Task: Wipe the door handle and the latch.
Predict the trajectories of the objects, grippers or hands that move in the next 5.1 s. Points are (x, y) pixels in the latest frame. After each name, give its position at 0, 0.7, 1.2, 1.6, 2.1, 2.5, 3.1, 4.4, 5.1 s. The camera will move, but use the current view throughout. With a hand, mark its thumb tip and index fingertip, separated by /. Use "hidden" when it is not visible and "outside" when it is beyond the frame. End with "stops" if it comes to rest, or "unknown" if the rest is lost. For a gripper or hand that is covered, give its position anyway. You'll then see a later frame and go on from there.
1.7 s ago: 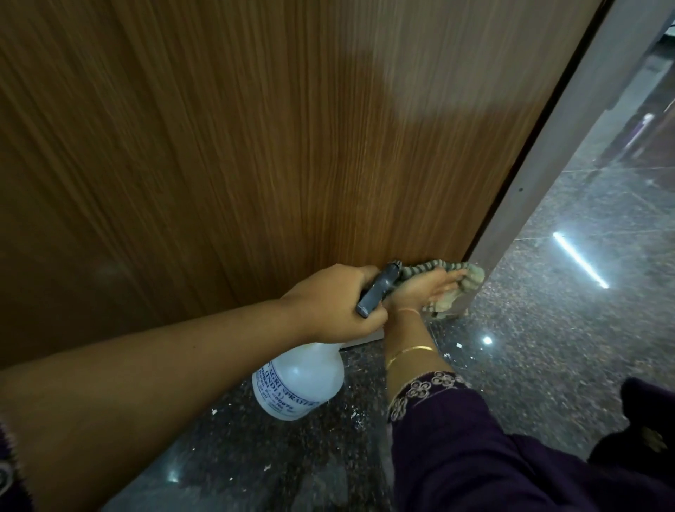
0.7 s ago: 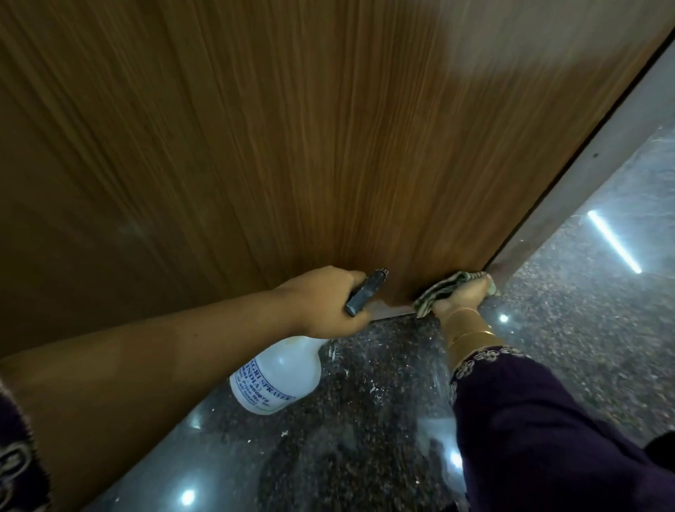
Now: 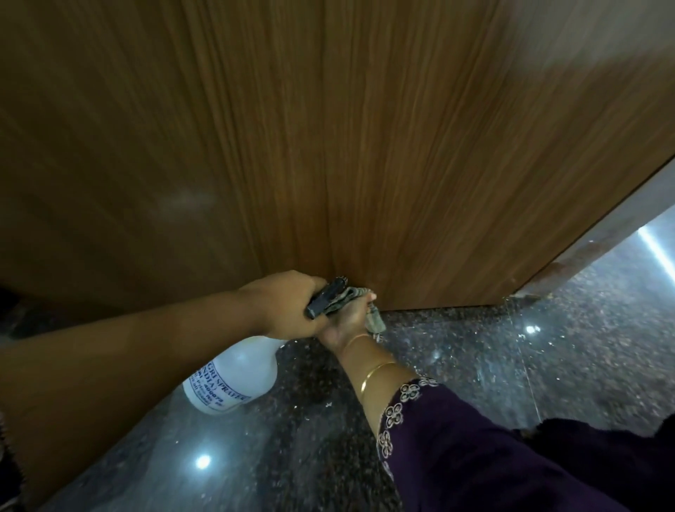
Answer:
white spray bottle with black nozzle: (238, 364) (129, 413) (113, 418) (124, 419) (92, 431) (62, 428) (55, 412) outside outside
green checked cloth: (359, 306) (269, 342) (401, 294) (365, 302) (255, 316) (231, 335) (353, 303) (127, 328) hidden
left hand: (332, 316)/(324, 311) (236, 336)/(223, 328) (209, 329)/(196, 332) (216, 330)/(203, 331) (177, 337)/(167, 337) (155, 326)/(143, 326) (152, 315)/(141, 317) (10, 334)/(29, 325) unknown
right hand: (372, 288)/(327, 286) (258, 336)/(254, 319) (419, 283)/(444, 298) (380, 291)/(382, 290) (252, 313)/(254, 306) (250, 337)/(235, 324) (334, 271)/(335, 272) (128, 307)/(111, 313) unknown

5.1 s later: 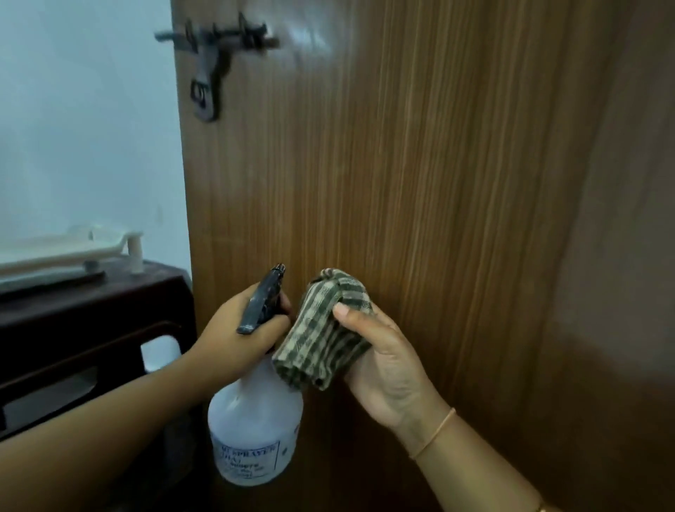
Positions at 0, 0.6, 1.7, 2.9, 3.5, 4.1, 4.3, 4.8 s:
white spray bottle with black nozzle: (256, 406) (316, 233) outside outside outside outside outside outside
green checked cloth: (322, 329) (390, 106) outside outside outside outside outside outside
left hand: (291, 318)/(291, 311) (344, 122)/(327, 143) outside outside outside outside outside outside
right hand: (332, 313)/(315, 289) (365, 94)/(385, 53) outside outside outside outside outside outside

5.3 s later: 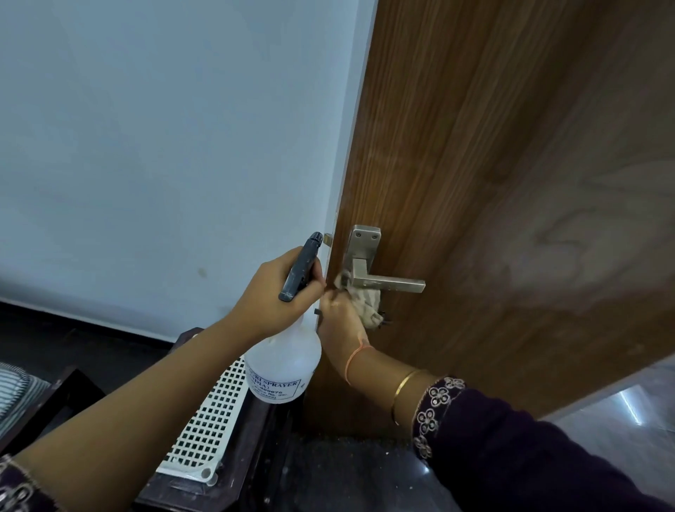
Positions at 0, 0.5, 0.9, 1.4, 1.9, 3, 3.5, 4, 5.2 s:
white spray bottle with black nozzle: (284, 352) (282, 353) (274, 346) (276, 351) (272, 353) (288, 364) (294, 358) (315, 348) (301, 365)
green checked cloth: (363, 300) (330, 314) (329, 275) (355, 324) (329, 308) (364, 300) (396, 274) (384, 282) (415, 332)
left hand: (322, 278)/(337, 281) (318, 282)/(321, 279) (306, 277)/(308, 272) (311, 278)/(309, 275) (307, 283)/(306, 280) (322, 294)/(325, 288) (331, 289)/(334, 281) (350, 281)/(347, 278) (339, 294)/(341, 291)
right hand: (346, 340)/(344, 320) (337, 333)/(338, 296) (321, 310)/(345, 262) (357, 329)/(367, 298) (336, 321)/(337, 284) (377, 297)/(375, 283) (427, 245)/(391, 247) (366, 259)/(379, 260) (441, 289)/(419, 288)

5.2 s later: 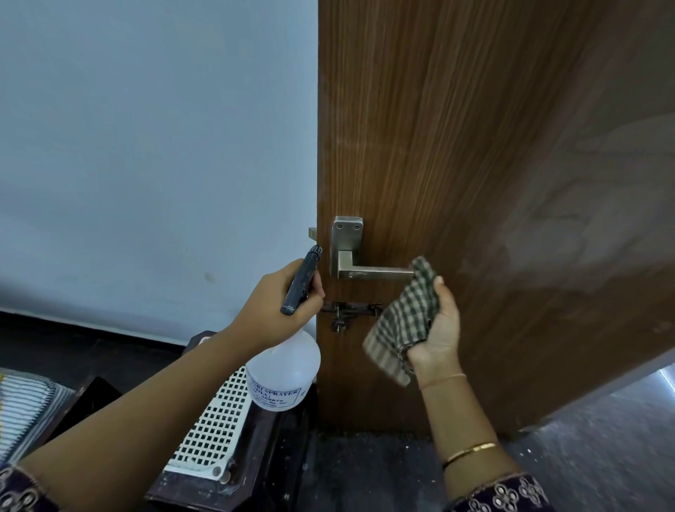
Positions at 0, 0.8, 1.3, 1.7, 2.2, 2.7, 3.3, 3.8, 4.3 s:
white spray bottle with black nozzle: (284, 361) (263, 363) (273, 414) (293, 436) (310, 462) (313, 458) (307, 445) (289, 442) (278, 422)
green checked cloth: (403, 322) (300, 421) (300, 421) (300, 421) (300, 421) (292, 423) (315, 398) (417, 301) (366, 270)
left hand: (320, 288)/(322, 285) (297, 290)/(297, 286) (296, 356)/(296, 351) (299, 394)/(299, 386) (315, 435)/(314, 428) (316, 429)/(315, 428) (311, 401)/(306, 397) (301, 375)/(296, 370) (290, 358)/(287, 350)
right hand: (430, 276)/(409, 276) (342, 289)/(336, 286) (343, 347)/(330, 339) (349, 403)/(342, 399) unknown

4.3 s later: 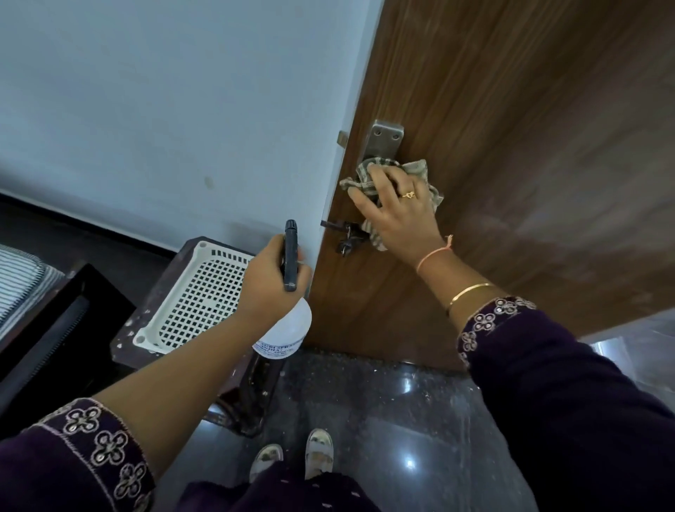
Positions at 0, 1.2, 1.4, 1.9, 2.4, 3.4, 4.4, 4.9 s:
white spray bottle with black nozzle: (284, 320) (274, 297) (275, 293) (291, 287) (300, 301) (304, 331) (260, 309) (237, 305)
green checked cloth: (390, 190) (447, 234) (467, 234) (437, 255) (430, 268) (403, 278) (326, 220) (272, 258)
left hand: (301, 264)/(300, 256) (302, 235)/(300, 225) (298, 231)/(297, 221) (315, 225)/(315, 216) (328, 244)/(329, 235) (336, 269)/(329, 268) (288, 263)/(286, 259) (272, 261)/(272, 255)
right hand: (380, 198)/(357, 182) (444, 188)/(423, 191) (468, 191)/(442, 185) (464, 209)/(448, 195) (460, 247)/(465, 216) (382, 259)/(385, 258) (339, 259)/(331, 231) (304, 255)/(298, 238)

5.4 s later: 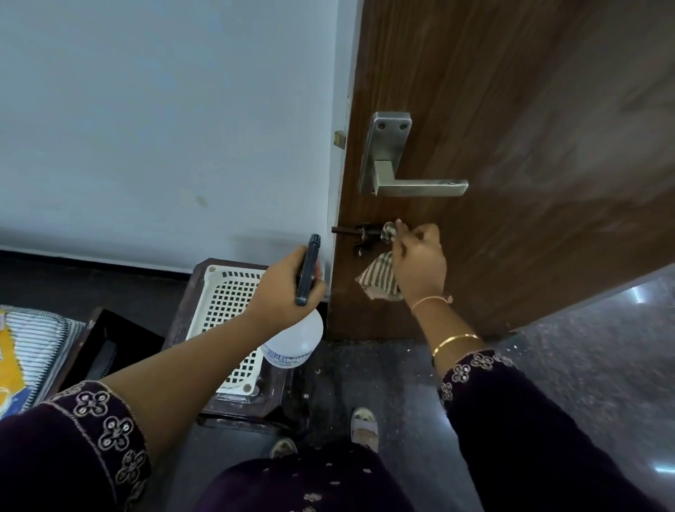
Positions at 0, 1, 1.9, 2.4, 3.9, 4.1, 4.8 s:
white spray bottle with black nozzle: (292, 330) (303, 331) (289, 347) (278, 349) (295, 334) (292, 336) (303, 346)
green checked cloth: (382, 271) (370, 261) (348, 282) (355, 288) (364, 273) (360, 293) (388, 310)
left hand: (319, 279)/(319, 272) (323, 281)/(320, 273) (309, 295)/(308, 287) (299, 296)/(297, 289) (313, 281)/(313, 274) (312, 283)/(310, 276) (322, 292)/(319, 284)
right hand: (395, 241)/(397, 226) (362, 257)/(386, 242) (350, 256)/(358, 254) (357, 255)/(371, 246) (357, 263)/(373, 248) (367, 241)/(379, 242) (381, 270)/(367, 263)

